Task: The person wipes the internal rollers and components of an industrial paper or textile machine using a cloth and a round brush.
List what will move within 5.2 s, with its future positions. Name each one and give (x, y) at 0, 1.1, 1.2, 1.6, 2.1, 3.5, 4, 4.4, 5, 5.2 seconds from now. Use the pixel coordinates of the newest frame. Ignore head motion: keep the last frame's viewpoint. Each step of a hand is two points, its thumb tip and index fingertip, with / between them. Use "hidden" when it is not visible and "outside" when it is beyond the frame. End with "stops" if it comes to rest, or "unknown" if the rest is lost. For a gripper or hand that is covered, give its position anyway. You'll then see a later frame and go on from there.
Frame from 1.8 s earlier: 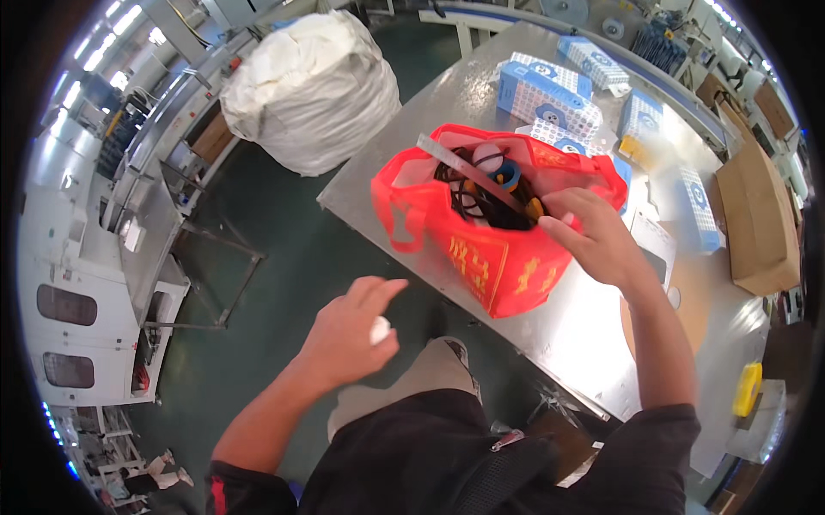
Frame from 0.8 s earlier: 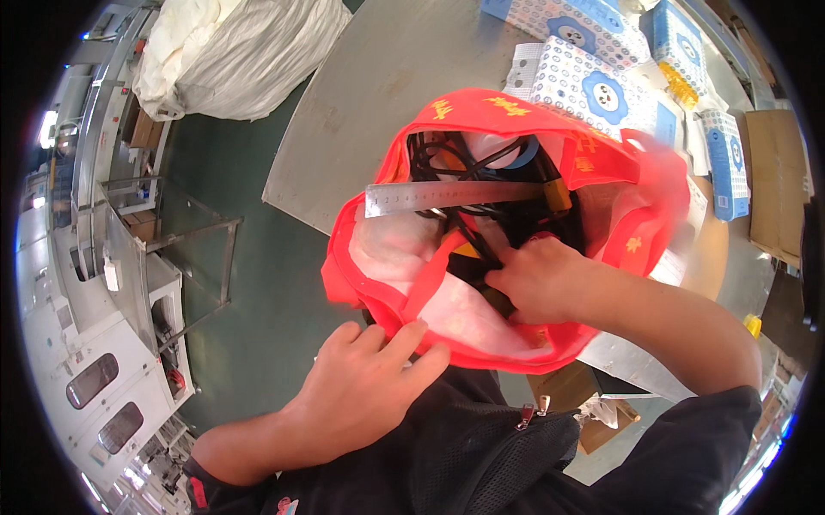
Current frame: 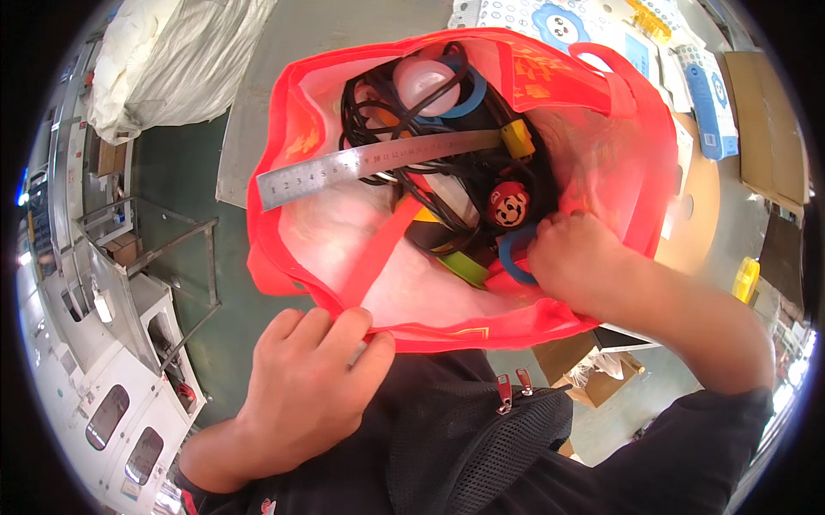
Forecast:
red tote bag: (462, 193) (431, 193) (422, 196) (459, 182) (457, 188) (410, 185) (410, 185) (410, 185) (410, 185) hidden
white wiping cloth: hidden hidden hidden hidden hidden (228, 377) (334, 426) (370, 437) (409, 421) (374, 421)
translucent squeeze bottle: (427, 86) (427, 86) (427, 86) (414, 87) (492, 167) (470, 206) (470, 206) hidden hidden hidden
left hand: (360, 367)/(373, 345) (367, 372)/(375, 351) (363, 374)/(370, 352) (361, 366)/(370, 352) (356, 357)/(364, 344) (240, 366)/(236, 342) (297, 426)/(296, 422) (346, 423)/(346, 421) (396, 419)/(399, 421) (356, 419)/(359, 416)
right hand: (573, 280)/(561, 261) (449, 60)/(447, 32) (466, 14)/outside (418, 127)/(396, 82) (524, 191)/(495, 152) (415, 97)/(418, 86) (408, 101)/(412, 85) (411, 101)/(419, 79) (248, 387)/(220, 309) (208, 404)/(204, 387)

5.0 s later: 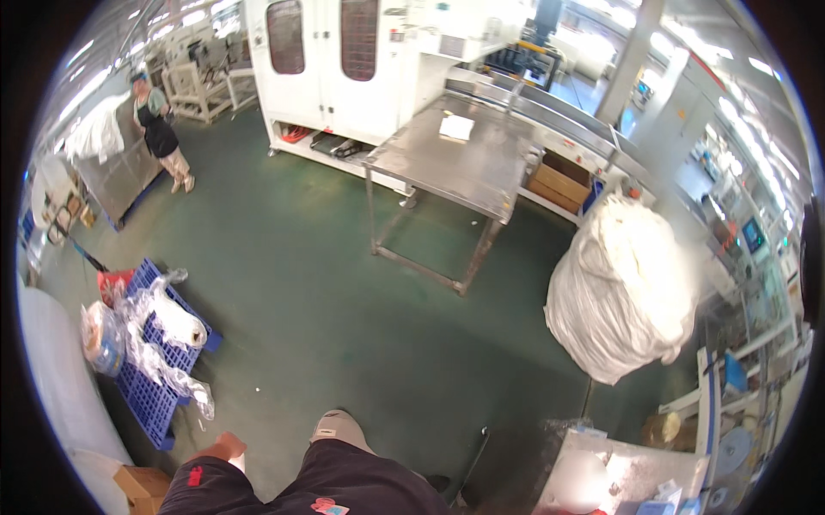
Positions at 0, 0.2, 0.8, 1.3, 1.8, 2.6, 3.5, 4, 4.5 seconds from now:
white wiping cloth: (239, 461) (246, 427) (182, 341) (189, 255) (175, 171) (169, 119) (150, 118) (146, 114) (154, 104)
round red wire brush: hidden hidden (310, 200) (265, 137) (230, 109) (204, 88) (178, 95) (164, 100) (166, 94)
left hand: (242, 448)/(235, 445) (249, 407)/(250, 408) (183, 325)/(181, 336) (189, 250)/(192, 253) (177, 167)/(175, 173) (172, 117)/(168, 121) (151, 116)/(149, 119) (148, 112)/(146, 115) (155, 103)/(154, 106)
right hand: outside (521, 455)/(520, 439) (319, 188)/(310, 194) (265, 132)/(263, 138) (261, 126)/(260, 130) (208, 83)/(203, 88) (179, 93)/(177, 96) (163, 99)/(163, 101) (166, 93)/(166, 95)

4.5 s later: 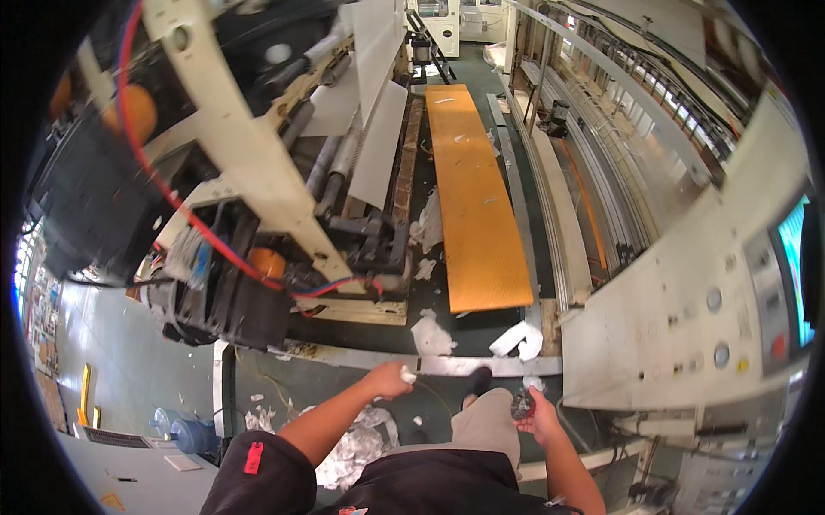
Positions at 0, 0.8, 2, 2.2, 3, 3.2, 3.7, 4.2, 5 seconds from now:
white wiping cloth: (407, 375) (438, 147) outside outside outside outside outside outside outside
round red wire brush: (523, 406) (532, 128) (430, 22) (425, 6) (431, 5) stops
left hand: (410, 388)/(401, 375) (446, 146)/(431, 149) outside outside outside outside outside outside outside
right hand: (533, 388)/(518, 402) (541, 121)/(530, 127) (426, 18)/(425, 25) (421, 2)/(415, 9) (426, 2)/(425, 9) stops

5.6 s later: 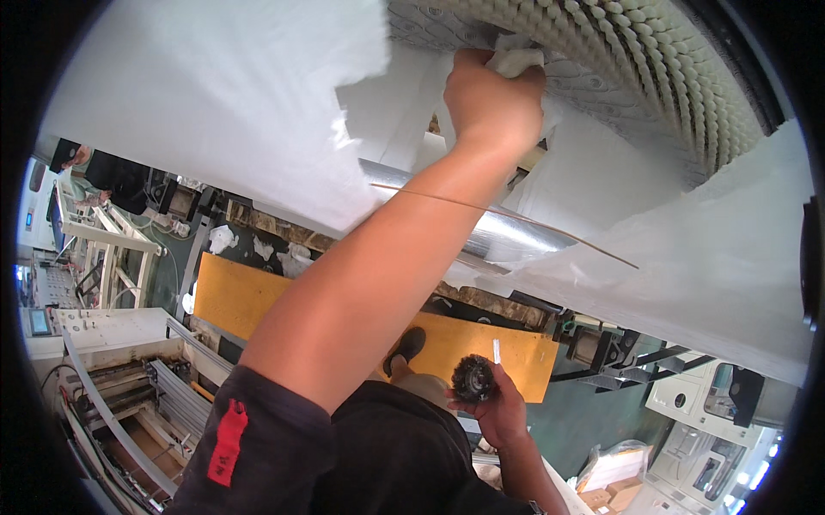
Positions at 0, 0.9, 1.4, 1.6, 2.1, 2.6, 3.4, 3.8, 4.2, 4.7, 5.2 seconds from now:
white wiping cloth: (517, 59) (511, 53) (508, 48) (501, 47) (507, 46) (515, 94) (200, 321) (182, 297) (194, 295) (177, 289) (178, 283)
round red wire brush: (473, 379) (464, 383) (468, 380) (468, 379) (469, 378) (469, 375) (393, 224) (437, 327) (508, 90) (585, 84) (578, 79)
left hand: (534, 70)/(484, 56) (547, 36)/(527, 37) (536, 56)/(518, 56) (522, 55)/(503, 56) (529, 52)/(504, 45) (539, 106)/(501, 87) (207, 330)/(206, 309) (190, 295)/(192, 285) (201, 292)/(202, 282) (186, 287)/(186, 277) (186, 279)/(186, 270)
right hand: (499, 367)/(471, 361) (492, 368)/(460, 365) (498, 363)/(464, 366) (499, 363)/(465, 366) (499, 361)/(466, 364) (502, 358)/(463, 356) (394, 196)/(408, 195) (402, 332)/(476, 271) (482, 71)/(504, 102) (572, 43)/(577, 69) (578, 49)/(566, 58)

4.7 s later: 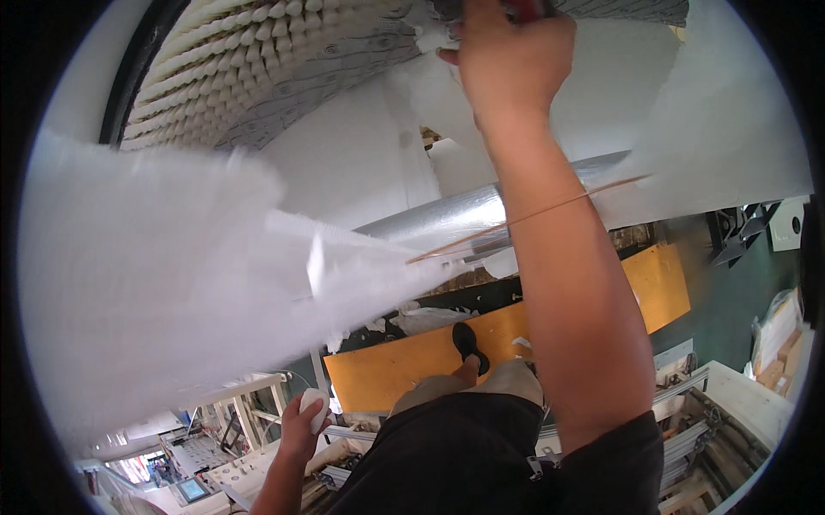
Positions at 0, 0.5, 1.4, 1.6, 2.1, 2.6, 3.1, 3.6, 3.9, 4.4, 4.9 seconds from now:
white wiping cloth: (313, 408) (310, 403) (321, 397) (322, 394) (319, 395) stops
round red wire brush: (509, 8) (501, 8) (434, 37) (475, 26) (459, 48) (418, 56) (440, 68) (473, 47) (472, 53) (457, 60) (440, 77)
left hand: (320, 403)/(316, 394) (316, 397)/(312, 389) (326, 392)/(325, 385) (327, 389)/(325, 382) (320, 396)/(318, 390) (319, 385)/(320, 380) stops
right hand: outside/(491, 0) outside (413, 50)/(469, 43) (416, 39)/(479, 28) (432, 62)/(470, 39) (428, 76)/(458, 53) (434, 72)/(461, 51) (444, 70)/(471, 49) (447, 76)/(470, 59) (450, 79)/(479, 63) (436, 78)/(462, 62)

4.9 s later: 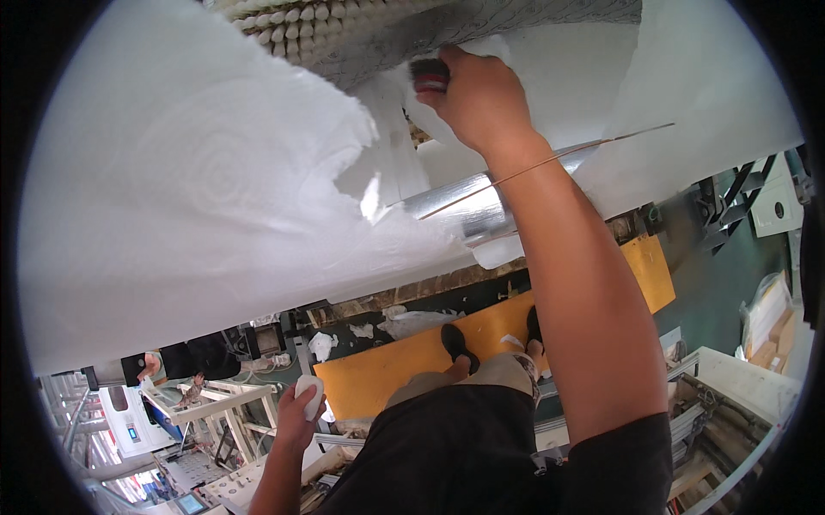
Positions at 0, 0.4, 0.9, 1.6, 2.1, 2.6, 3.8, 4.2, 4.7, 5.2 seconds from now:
white wiping cloth: (309, 394) (313, 395) (310, 393) (318, 391) (330, 380) (453, 361) (430, 52) (413, 69) (475, 80) (421, 399)
round red wire brush: (431, 76) (444, 60) (433, 61) (477, 36) (487, 36) (605, 342) (640, 373) (632, 383) (652, 350) (505, 231)
left hand: (314, 386)/(312, 381) (316, 387)/(314, 381) (315, 384)/(313, 378) (322, 384)/(320, 378) (339, 375)/(333, 364) (466, 379)/(444, 340) (450, 51)/(410, 63) (435, 57)/(397, 65) (502, 74)/(474, 83) (437, 408)/(408, 385)
right hand: (427, 76)/(452, 61) (443, 73)/(464, 58) (436, 71)/(454, 56) (450, 42)/(486, 30) (469, 33)/(505, 38) (592, 334)/(618, 309) (642, 371)/(634, 355) (633, 381)/(629, 379) (665, 354)/(658, 342) (533, 256)/(521, 220)

